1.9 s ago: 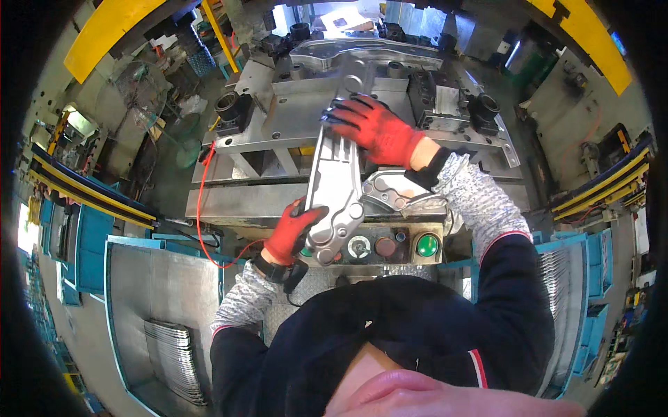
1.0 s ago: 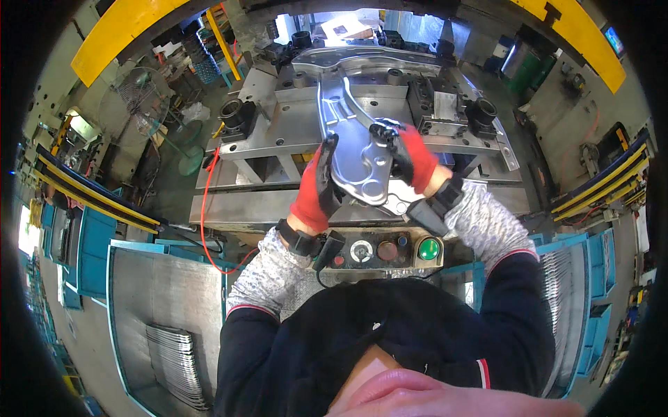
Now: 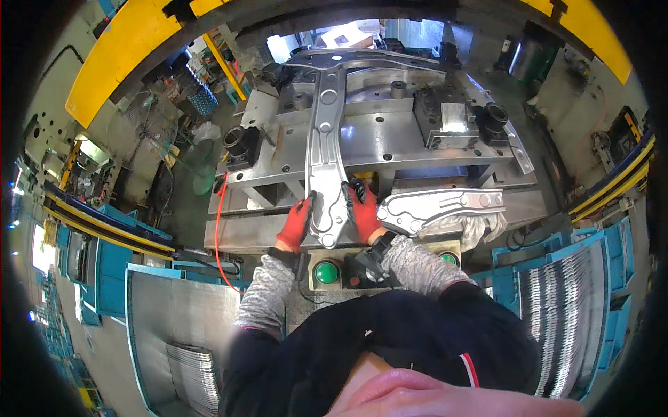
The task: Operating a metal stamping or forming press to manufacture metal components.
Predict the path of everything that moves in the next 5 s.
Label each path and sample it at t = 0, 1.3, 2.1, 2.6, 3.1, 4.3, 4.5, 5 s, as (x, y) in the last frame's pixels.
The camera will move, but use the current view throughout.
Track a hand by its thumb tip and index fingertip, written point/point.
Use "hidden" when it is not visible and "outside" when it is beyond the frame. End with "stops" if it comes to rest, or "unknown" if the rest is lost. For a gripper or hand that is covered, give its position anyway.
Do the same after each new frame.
stamped silver metal arm panel: (327, 158) (368, 182) (393, 178) (400, 180) (389, 174) (376, 171) (376, 122) (381, 93)
stamped silver metal arm panel: (363, 57) (375, 48) (284, 241) (295, 226) (306, 225) (316, 226) stops
left hand: (308, 202)/(309, 198) (321, 52)/(315, 46) (220, 292)/(220, 272) (256, 253)/(265, 236) (271, 259)/(278, 232) (278, 191)/(292, 169) (276, 175)/(281, 155) (263, 84)/(260, 73)
right hand: (347, 191)/(350, 181) (397, 218)/(398, 204) (426, 198)/(423, 189) (432, 200)/(428, 193) (420, 199)/(417, 194) (410, 197)/(406, 191) (403, 143)/(399, 138) (389, 104)/(386, 104)

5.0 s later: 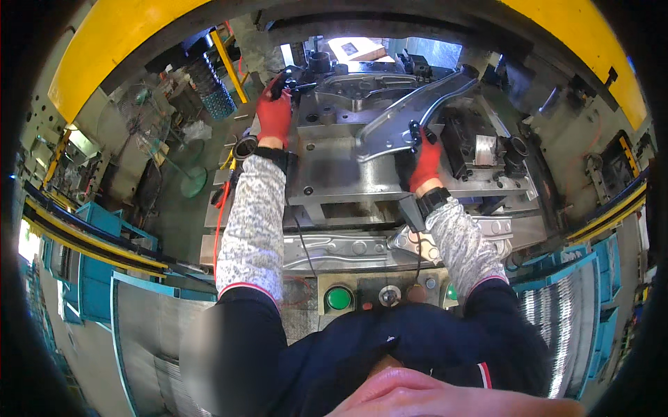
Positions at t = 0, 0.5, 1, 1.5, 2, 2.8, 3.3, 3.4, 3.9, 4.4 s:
stamped silver metal arm panel: (412, 115) (413, 119) (415, 121) (407, 120) (409, 120) (417, 122) (413, 118) (412, 118) (406, 117) (383, 81)
left hand: (287, 89)/(285, 76) (303, 68)/(297, 65) (313, 66)/(302, 60) (304, 62)/(304, 54) (307, 68)/(308, 63) (306, 66)/(312, 55) (320, 81)/(323, 71) (311, 69)/(311, 62) (287, 152)/(296, 128) (313, 177)/(311, 153)
right hand: (420, 128)/(416, 128) (416, 138)/(415, 136) (417, 138)/(417, 137) (414, 142)/(413, 138) (412, 142)/(411, 138) (410, 144)/(412, 139) (411, 143)/(412, 137) (411, 142)/(413, 136) (407, 139)/(405, 134) (364, 97)/(371, 91)

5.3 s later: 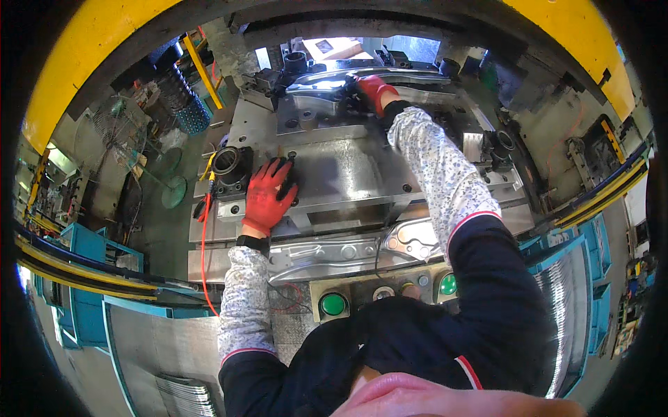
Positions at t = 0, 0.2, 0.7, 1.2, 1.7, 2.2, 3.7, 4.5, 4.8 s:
stamped silver metal arm panel: (360, 81) (354, 82) (358, 83) (365, 82) (380, 86) stops
left hand: (293, 188)/(288, 163) (292, 187)/(287, 163) (292, 191)/(287, 165) (290, 194)/(286, 166) (283, 192)/(279, 167) (299, 306)/(292, 298) (310, 307)/(291, 293) (354, 100)/(344, 63) (413, 194)/(426, 161)
right hand: (350, 93)/(358, 86) (346, 74)/(358, 70) (330, 89)/(330, 73) (328, 90)/(329, 76) (381, 198)/(368, 169) (460, 287)/(462, 275) (454, 276)/(462, 261) (443, 247)/(435, 212) (448, 249)/(440, 218)

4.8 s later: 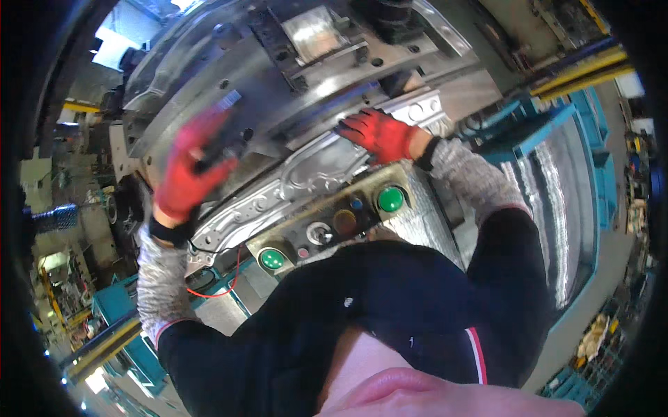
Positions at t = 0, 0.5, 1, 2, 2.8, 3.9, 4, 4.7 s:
stamped silver metal arm panel: (172, 47) (172, 47) (172, 47) (172, 47) (172, 47) (172, 47) (172, 47) (197, 9)
stamped silver metal arm panel: (360, 143) (354, 142) (236, 161) (233, 170) (216, 190) (222, 157) (222, 158) (222, 164)
left hand: (236, 159)/(233, 108) (322, 196)/(310, 150) (257, 226)/(259, 208) (231, 198)/(234, 187) (217, 212)/(216, 188) (167, 124)/(153, 105) (162, 106)/(149, 85) (174, 53)/(165, 42)
right hand: (374, 159)/(343, 128) (372, 150)/(337, 123) (308, 202)/(256, 186) (282, 171)/(273, 162) (248, 193)/(238, 174) (275, 169)/(271, 154) (275, 171)/(271, 155) (274, 177)/(273, 156)

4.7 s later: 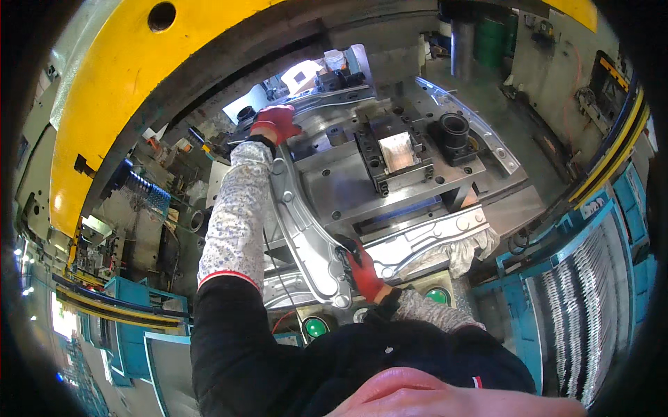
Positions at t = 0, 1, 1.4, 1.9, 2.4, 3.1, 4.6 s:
stamped silver metal arm panel: (318, 102) (303, 94) (293, 181) (265, 296) (282, 288) stops
stamped silver metal arm panel: (305, 231) (327, 237) (353, 240) (373, 225) (377, 219) (339, 211) (299, 119)
left hand: (293, 130)/(288, 117) (263, 108)/(263, 101) (239, 211)/(237, 187) (250, 311)/(246, 297) (278, 307)/(275, 287) (281, 301)/(272, 281) (255, 234)/(244, 215)
right hand: (344, 255)/(347, 240) (382, 265)/(378, 248) (394, 256)/(387, 245) (410, 250)/(406, 239) (415, 245)/(410, 238) (372, 248)/(366, 232) (262, 126)/(272, 113)

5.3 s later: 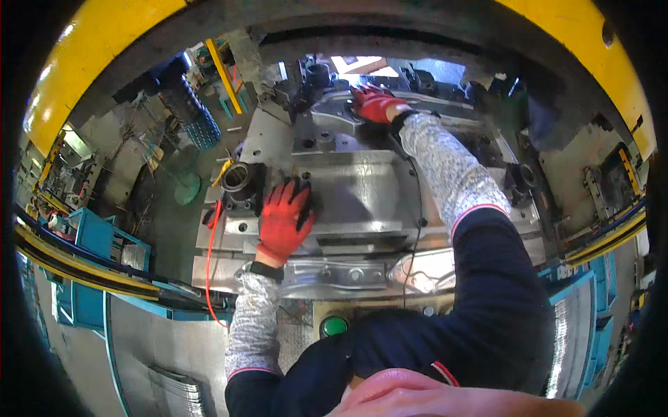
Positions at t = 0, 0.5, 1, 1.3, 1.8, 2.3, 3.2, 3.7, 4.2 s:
stamped silver metal arm panel: (436, 268) (436, 268) (436, 268) (436, 268) (436, 268) (436, 268) (453, 258) (528, 261) (420, 231)
left hand: (309, 216)/(304, 190) (304, 213)/(297, 186) (287, 318)/(277, 307) (328, 324)/(314, 310) (325, 325)/(304, 311) (320, 324)/(300, 310) (422, 271)/(414, 254) (396, 310)/(399, 285) (341, 326)/(337, 306)
right hand: (347, 107)/(349, 89) (346, 196)/(338, 170) (475, 312)/(480, 301) (448, 313)/(450, 300) (446, 312)/(448, 302) (448, 312)/(451, 299) (447, 284)/(443, 278) (512, 301)/(517, 288) (437, 231)/(441, 240)

